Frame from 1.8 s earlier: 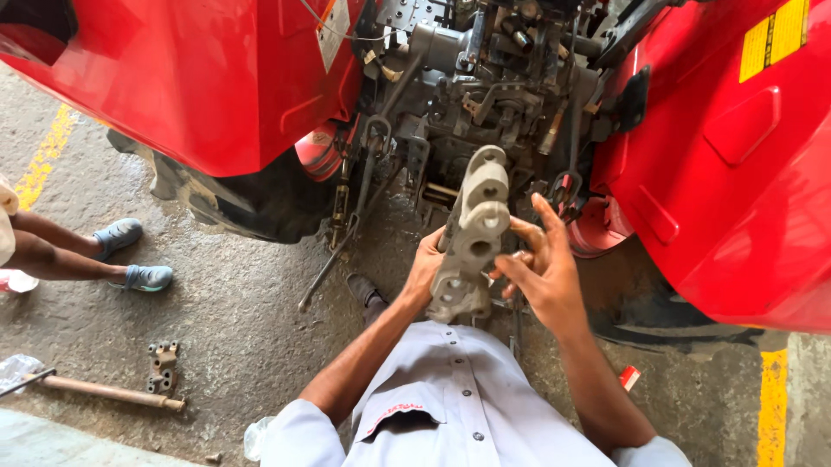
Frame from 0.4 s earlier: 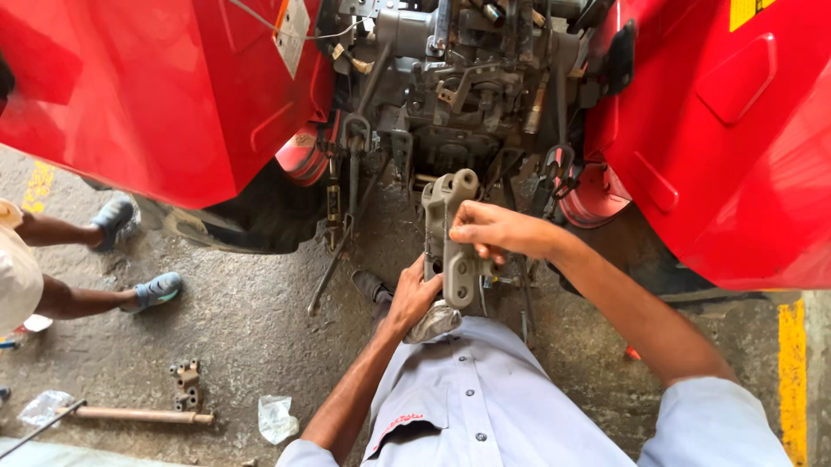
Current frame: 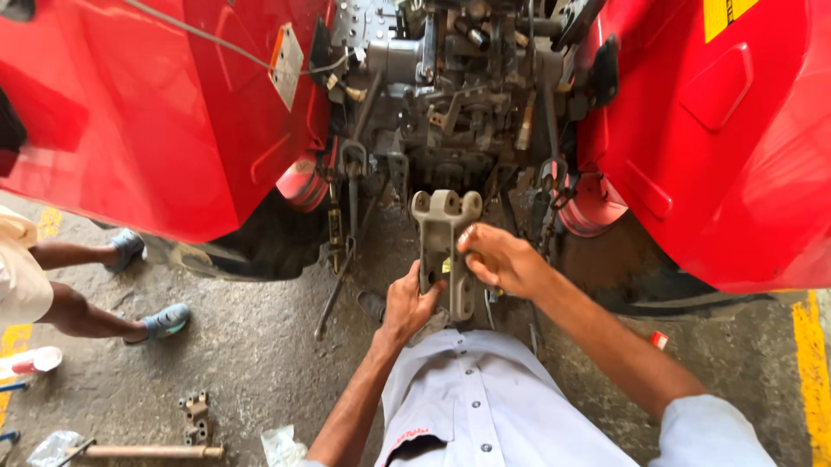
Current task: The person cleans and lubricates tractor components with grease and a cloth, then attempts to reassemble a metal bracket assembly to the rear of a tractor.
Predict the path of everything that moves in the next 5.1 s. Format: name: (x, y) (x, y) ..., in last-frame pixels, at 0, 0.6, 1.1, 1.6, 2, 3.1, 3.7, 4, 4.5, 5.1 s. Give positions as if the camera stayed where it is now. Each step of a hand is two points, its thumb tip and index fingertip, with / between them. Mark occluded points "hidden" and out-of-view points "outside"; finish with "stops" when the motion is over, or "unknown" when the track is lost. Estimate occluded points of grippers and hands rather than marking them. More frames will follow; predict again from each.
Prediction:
grey cast metal forked bracket: (445, 246) (457, 240) (456, 242) (444, 232) (445, 238) (441, 243) (434, 246) (438, 245) (447, 250) (470, 264)
dirty white cloth rag: (429, 326) (422, 307) (421, 309) (421, 303) (421, 311) (423, 318) (420, 330) (423, 333) (426, 323) (424, 342)
left hand: (441, 282)/(431, 261) (434, 279)/(428, 254) (432, 283)/(426, 256) (428, 275)/(424, 253) (428, 281)/(421, 256) (428, 286)/(421, 264) (422, 285)/(425, 268) (425, 288)/(428, 273) (434, 293)/(431, 268) (442, 305)/(453, 280)
right hand: (485, 230)/(466, 242) (478, 273)/(484, 269) (497, 243)/(469, 257) (470, 280)/(472, 266) (476, 256)/(466, 265) (480, 255)/(494, 239) (517, 235)/(513, 228) (505, 230)/(505, 222) (536, 215)/(523, 207) (521, 244)/(508, 236)

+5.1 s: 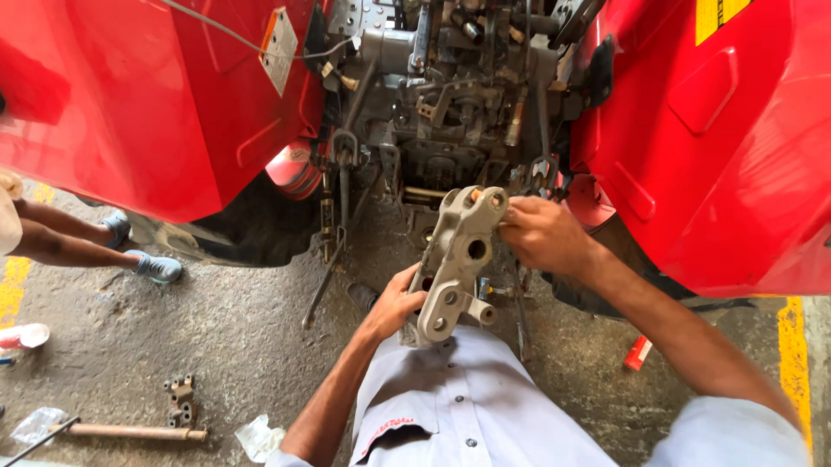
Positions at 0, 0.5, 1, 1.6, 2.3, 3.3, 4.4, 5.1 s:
grey cast metal forked bracket: (460, 257) (451, 252) (478, 256) (481, 256) (491, 260) (493, 259) (503, 268) (440, 235)
dirty white cloth rag: (410, 333) (416, 333) hidden hidden hidden hidden (443, 331) (420, 320)
left hand: (430, 297)/(443, 273) (431, 292)/(440, 267) (446, 299)/(443, 269) (443, 299)/(440, 268) (450, 306)/(450, 270) (453, 305)/(452, 270) (460, 310)/(465, 275) (427, 278)/(430, 251)
right hand: (512, 239)/(499, 230) (541, 243)/(519, 225) (544, 188)/(517, 162) (539, 207)/(521, 164) (558, 202)/(529, 172) (587, 235)/(554, 175) (557, 182)/(514, 166) (541, 237)/(512, 215)

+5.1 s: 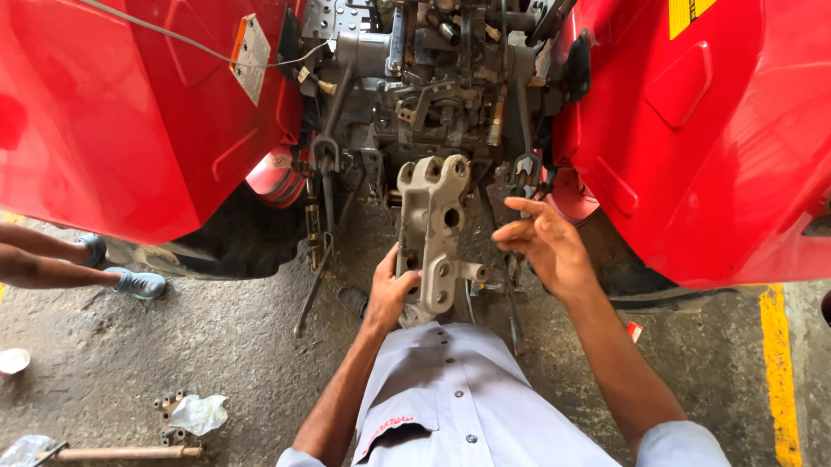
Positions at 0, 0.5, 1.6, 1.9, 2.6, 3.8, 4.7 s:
grey cast metal forked bracket: (432, 230) (440, 221) (406, 186) (396, 187) (392, 189) (474, 185) (452, 173)
dirty white cloth rag: (414, 315) (353, 283) (373, 264) (367, 262) (360, 260) (435, 237) hidden
left hand: (420, 273)/(423, 246) (417, 264)/(406, 236) (407, 220)/(401, 217) (397, 220)/(387, 218) (390, 216)/(387, 214) (456, 197)/(457, 190) (437, 202)/(432, 194)
right hand: (533, 229)/(504, 207) (450, 252)/(446, 235) (450, 217)/(440, 181) (413, 223)/(396, 169) (415, 219)/(392, 173) (470, 200)/(465, 188) (459, 190)/(454, 184)

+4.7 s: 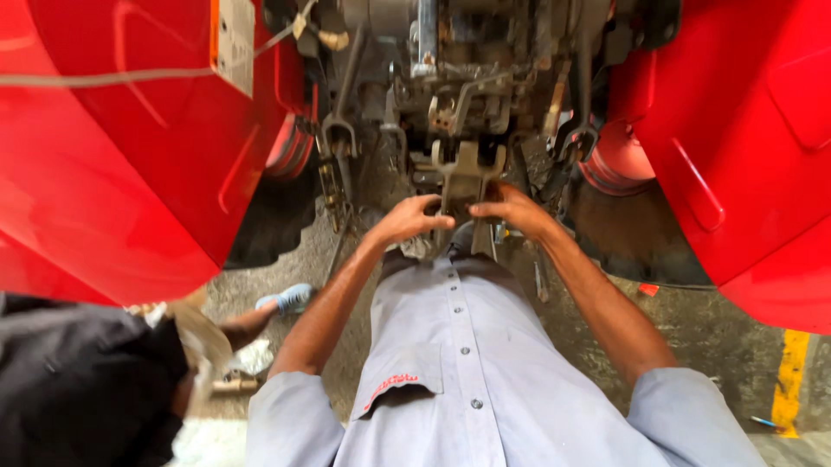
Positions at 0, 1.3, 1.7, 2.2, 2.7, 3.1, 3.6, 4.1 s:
grey cast metal forked bracket: (465, 182) (465, 141) (465, 144) (459, 135) (459, 123) (462, 123) (449, 126) (445, 121)
dirty white cloth rag: hidden (447, 192) (454, 187) (447, 180) (441, 172) stops
left hand: (450, 222)/(441, 200) (447, 170)/(441, 151) (448, 166)/(441, 146) (447, 160)/(440, 139) (443, 151)/(432, 130) stops
right hand: (475, 210)/(468, 193) (464, 184)/(476, 151) (465, 175)/(480, 140) (468, 167)/(479, 138) (475, 5)/outside (474, 11)/outside outside/(464, 9) outside

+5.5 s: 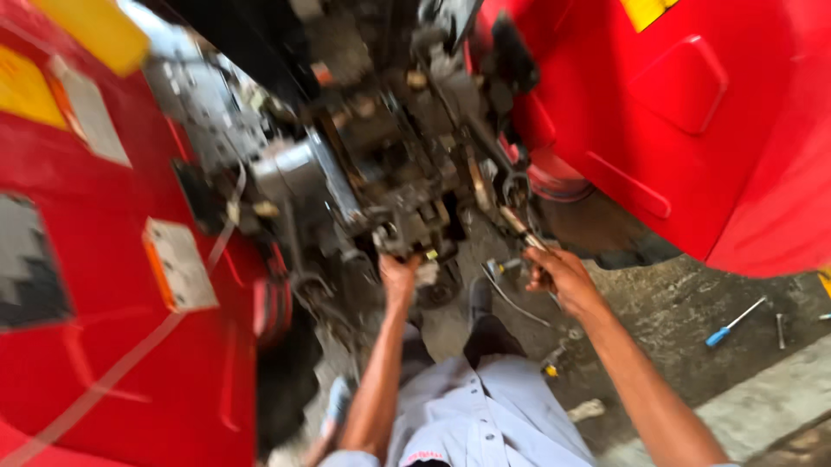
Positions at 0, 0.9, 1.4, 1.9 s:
shiny steel pivot pin: (525, 233) (478, 199) (477, 190) (471, 191)
dirty white cloth rag: (426, 274) (426, 259) stops
left hand: (417, 256)/(404, 249) (416, 249)/(406, 241) (415, 234)/(402, 224) (414, 229)/(397, 222)
right hand: (538, 247)/(528, 255) (501, 180)/(499, 196) (499, 155)/(489, 175) (495, 156)/(483, 171)

